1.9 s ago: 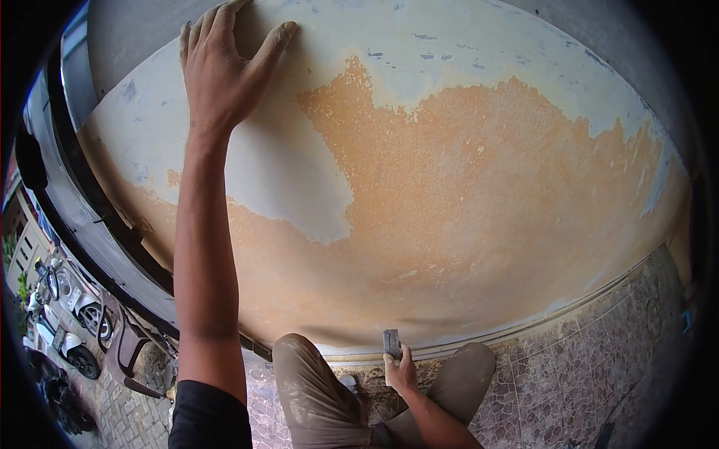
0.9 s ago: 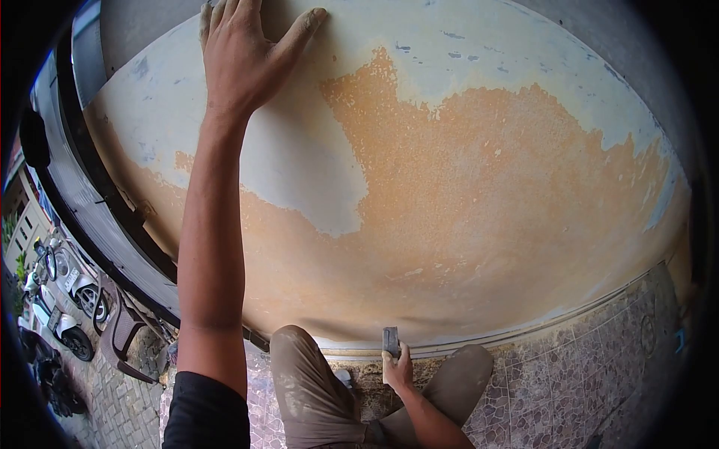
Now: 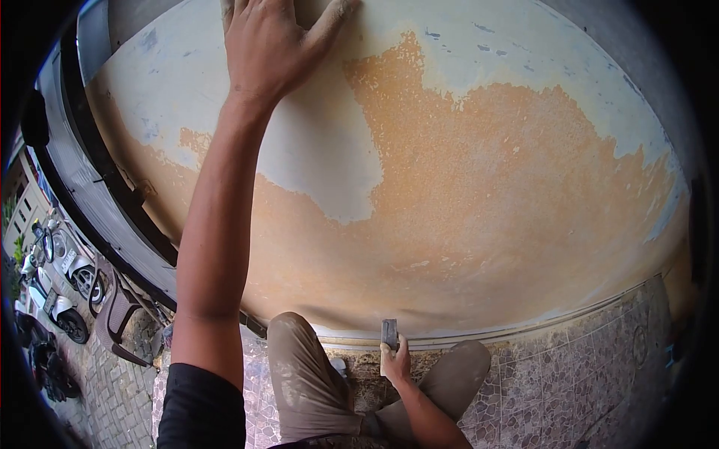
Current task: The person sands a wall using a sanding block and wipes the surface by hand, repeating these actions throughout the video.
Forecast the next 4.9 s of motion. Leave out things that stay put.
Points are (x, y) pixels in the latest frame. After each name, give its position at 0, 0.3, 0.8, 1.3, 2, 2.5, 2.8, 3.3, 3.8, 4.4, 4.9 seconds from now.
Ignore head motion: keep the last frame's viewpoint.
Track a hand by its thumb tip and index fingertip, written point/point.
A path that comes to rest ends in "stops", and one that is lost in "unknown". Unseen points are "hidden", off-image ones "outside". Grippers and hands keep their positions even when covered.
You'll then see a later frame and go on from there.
sanding block wrapped in gray sandpaper: (389, 337) (390, 339) (391, 341) (397, 338) (379, 264) (360, 257) (339, 197) (351, 197) (364, 211) (352, 181) (345, 188)
left hand: outside (382, 150)/(358, 90) (368, 245)/(347, 203) (362, 297)/(351, 261) (347, 322)/(331, 292) (351, 326)/(332, 293) (354, 325)/(331, 291) (352, 324)/(332, 293) (336, 286)/(299, 262) (337, 283)/(296, 261) (329, 284)/(300, 262)
right hand: (382, 344)/(397, 332) (382, 346)/(397, 334) (384, 346)/(399, 335) (391, 343)/(403, 330) (363, 276)/(394, 241) (358, 261)/(359, 251) (335, 209)/(337, 190) (344, 209)/(354, 186) (369, 227)/(363, 206) (344, 200)/(351, 169) (339, 205)/(342, 179)

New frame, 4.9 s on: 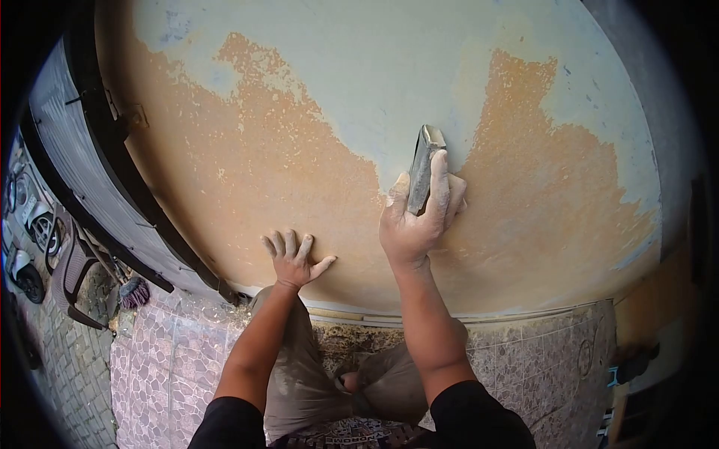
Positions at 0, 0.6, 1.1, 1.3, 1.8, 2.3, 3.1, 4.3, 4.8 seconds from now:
sanding block wrapped in gray sandpaper: (424, 168) (402, 192) (420, 192) (392, 243) (395, 230) (383, 242) (436, 200) (406, 237) (391, 234)
right hand: (403, 183)/(433, 160) (388, 199)/(414, 180) (405, 199)/(436, 180) (383, 245)/(401, 237) (382, 239)/(405, 224) (374, 247)/(392, 235) (418, 207)/(451, 189) (396, 242)/(420, 226) (388, 238)/(404, 222)

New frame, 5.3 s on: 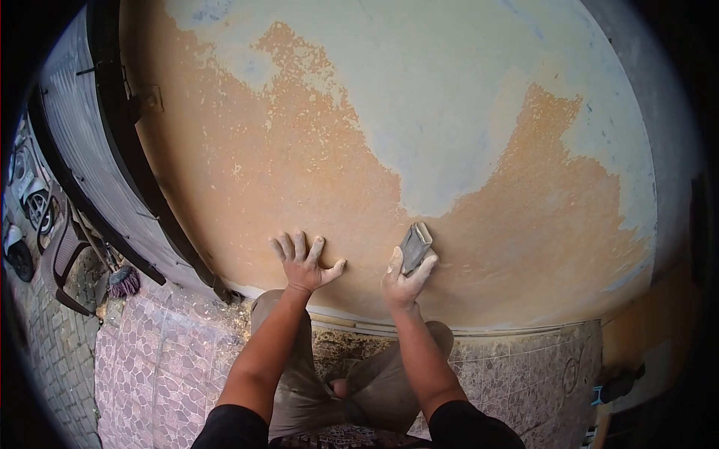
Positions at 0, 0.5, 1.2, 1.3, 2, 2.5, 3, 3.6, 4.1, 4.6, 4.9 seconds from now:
sanding block wrapped in gray sandpaper: (413, 247) (397, 246) (424, 201) (406, 226) (403, 199) (397, 160) (456, 195) (401, 244) (409, 254) (417, 256) (486, 194)
right hand: (399, 247)/(423, 235) (390, 251)/(403, 240) (409, 213)/(435, 195) (396, 234)/(412, 223) (392, 217)/(410, 192) (384, 191)/(400, 160) (437, 200)/(474, 183) (391, 250)/(408, 243) (403, 256)/(424, 249) (407, 255)/(427, 247) (465, 200)/(507, 185)

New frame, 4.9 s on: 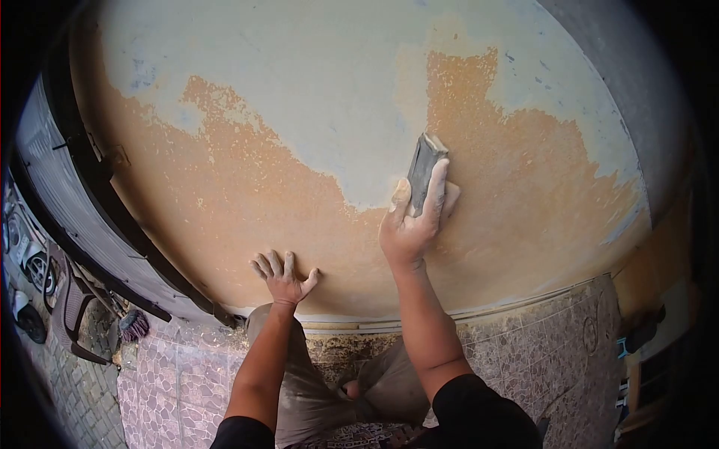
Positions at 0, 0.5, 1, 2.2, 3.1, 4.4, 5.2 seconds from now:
sanding block wrapped in gray sandpaper: (424, 173) (416, 180) (424, 164) (380, 219) (379, 232) (368, 243) (375, 212)
right hand: (405, 184)/(441, 159) (396, 190)/(428, 167) (408, 177)/(439, 146) (371, 226)/(391, 203) (369, 240)/(391, 218) (361, 243)/(379, 228) (362, 219)/(395, 201)

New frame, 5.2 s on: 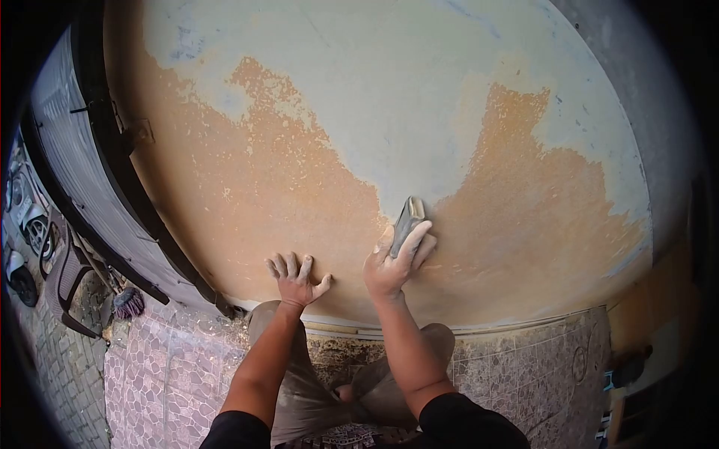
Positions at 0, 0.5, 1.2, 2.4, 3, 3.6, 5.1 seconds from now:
sanding block wrapped in gray sandpaper: (407, 226) (391, 242) (426, 214) (363, 347) (357, 348) (342, 269) (365, 204)
left hand: (328, 273)/(309, 252) (328, 274)/(308, 252) (329, 274)/(308, 253) (344, 322)/(351, 296) (348, 344)/(325, 291) (336, 260)/(301, 228) (378, 203)/(366, 209)
right hand: (391, 231)/(429, 218) (381, 251)/(408, 239) (406, 221)/(448, 203) (366, 348)/(353, 337) (407, 371)/(386, 327) (519, 38)/(563, 9) (530, 28)/(565, 14)

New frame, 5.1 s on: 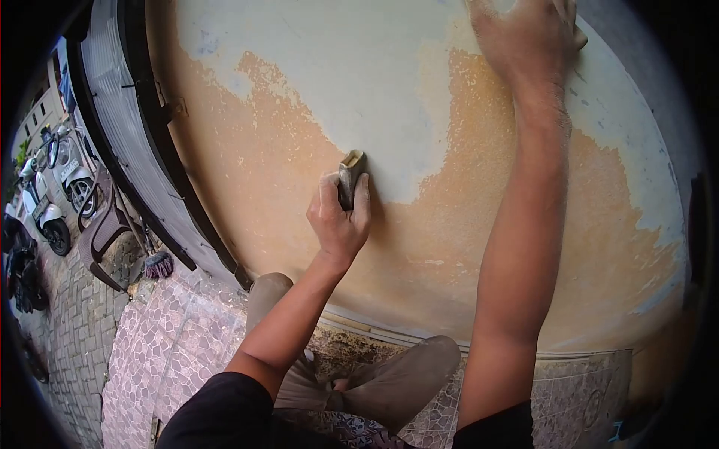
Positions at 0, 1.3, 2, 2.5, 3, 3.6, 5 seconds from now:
sanding block wrapped in gray sandpaper: (351, 177) (353, 154) (368, 222) (371, 217) (369, 196) (382, 151) (382, 173)
left hand: (364, 178)/(350, 182) (365, 158)/(347, 164) (376, 219)/(363, 224) (380, 212)/(368, 213) (377, 198)/(365, 199) (393, 163)/(379, 162) (387, 180)/(373, 181)

